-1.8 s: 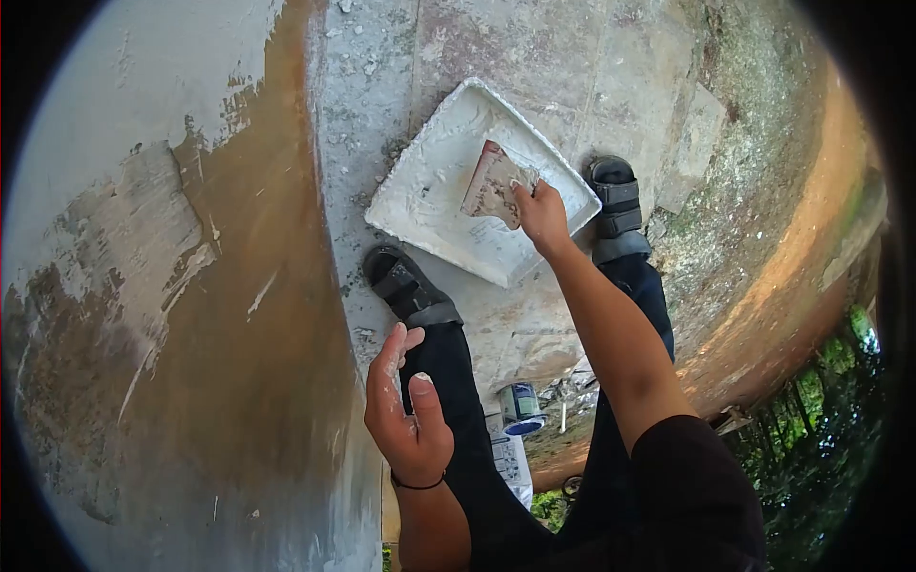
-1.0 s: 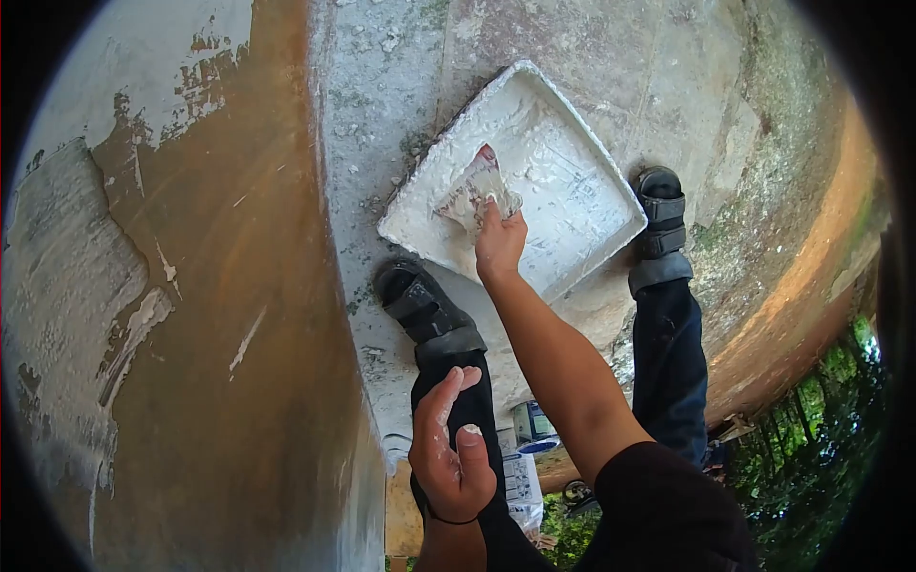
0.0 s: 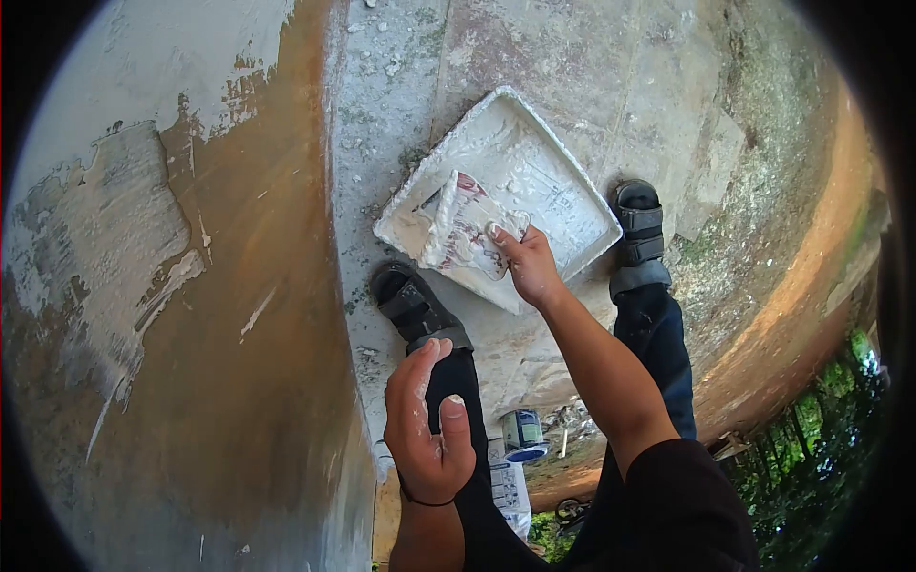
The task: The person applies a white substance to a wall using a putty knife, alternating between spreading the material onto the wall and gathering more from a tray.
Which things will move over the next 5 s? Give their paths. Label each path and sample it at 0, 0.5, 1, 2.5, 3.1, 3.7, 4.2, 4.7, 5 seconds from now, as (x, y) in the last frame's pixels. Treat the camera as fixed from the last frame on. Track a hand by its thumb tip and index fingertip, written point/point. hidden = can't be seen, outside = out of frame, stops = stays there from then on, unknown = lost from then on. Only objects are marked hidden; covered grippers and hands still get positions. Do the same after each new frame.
plaster-covered red putty knife: (469, 229) (576, 412) hidden (75, 248) (115, 355) hidden (156, 360) (539, 180) (523, 178)
right hand: (493, 229)/(483, 225) (669, 432)/(627, 377) unknown

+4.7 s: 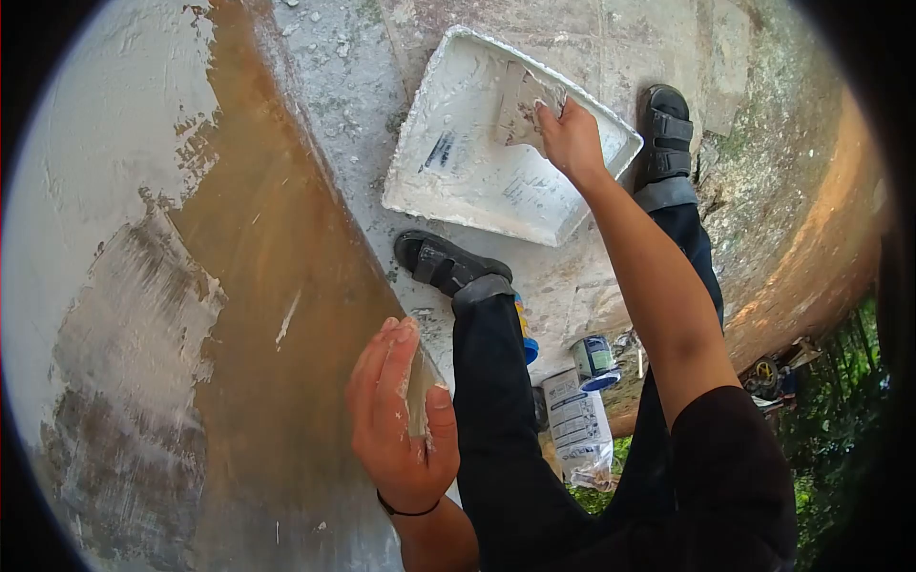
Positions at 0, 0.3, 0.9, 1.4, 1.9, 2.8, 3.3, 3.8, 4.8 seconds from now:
plaster-covered red putty knife: (527, 109) (514, 109) (471, 148) (499, 128) (472, 127) (453, 127) (457, 126) (464, 152) (449, 164)
left hand: (432, 386)/(403, 334) (473, 351)/(454, 318) (480, 316)/(451, 276) (442, 307)/(421, 267) (428, 292)/(408, 255) (455, 297)/(435, 259) (460, 317)/(441, 281) (463, 305)/(432, 285) (416, 262)/(393, 247)
right hand: (537, 110)/(543, 112) (527, 108)/(531, 107) (485, 158)/(489, 159) (513, 130)/(517, 130) (481, 130)/(484, 130) (463, 135)/(472, 135) (467, 129)/(483, 129) (474, 150)/(489, 148) (454, 164)/(464, 160)

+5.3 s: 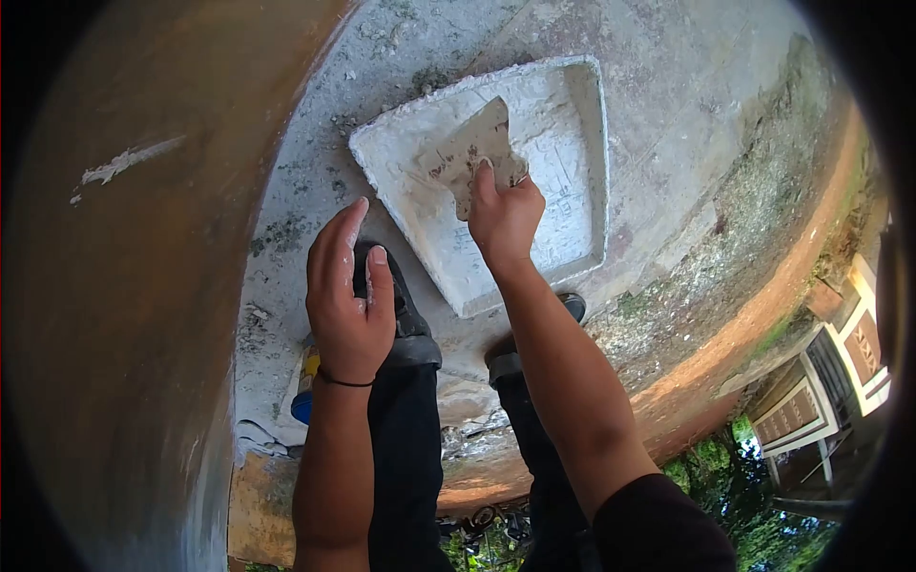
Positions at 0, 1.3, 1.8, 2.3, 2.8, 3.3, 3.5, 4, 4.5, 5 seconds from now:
plaster-covered red putty knife: (471, 154) (394, 154) (419, 187) (425, 190) (466, 197) (450, 197) (450, 183) (474, 182) (458, 162) (459, 203)
left hand: (372, 249)/(363, 205) (371, 217)/(354, 190) (382, 224)/(361, 194) (377, 227)/(351, 190) (383, 255)/(355, 222) (394, 270)/(365, 238) (398, 274)/(370, 243) (390, 281)/(362, 250) (404, 279)/(380, 248) (406, 276)/(382, 242)
right hand: (479, 165)/(482, 172) (415, 171)/(408, 167) (430, 191)/(430, 187) (429, 206)/(439, 200) (477, 236)/(462, 213) (443, 238)/(442, 218) (445, 220)/(442, 196) (479, 221)/(473, 207) (462, 201)/(463, 194) (464, 239)/(455, 220)

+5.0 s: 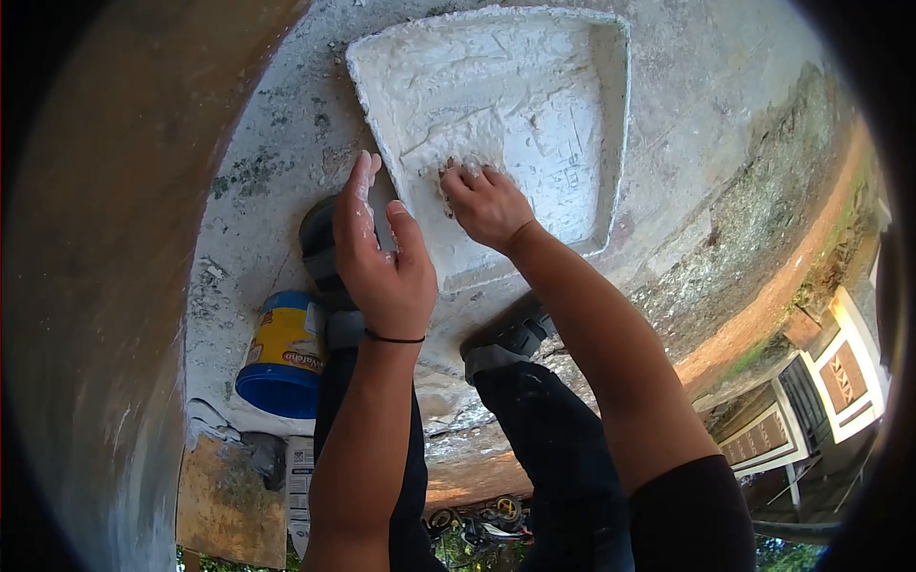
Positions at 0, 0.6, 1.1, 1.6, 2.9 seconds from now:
plaster-covered red putty knife: (458, 152) (454, 144) (457, 163) (482, 159) (489, 85)
left hand: (389, 206)/(366, 156) (392, 211)/(367, 158) (372, 211)/(342, 158) (387, 209)/(360, 160) (446, 105)/(429, 36)
right hand: (459, 195)/(451, 170) (440, 191)/(438, 170) (439, 206)/(440, 189) (478, 209)/(469, 182) (473, 128)/(478, 123)

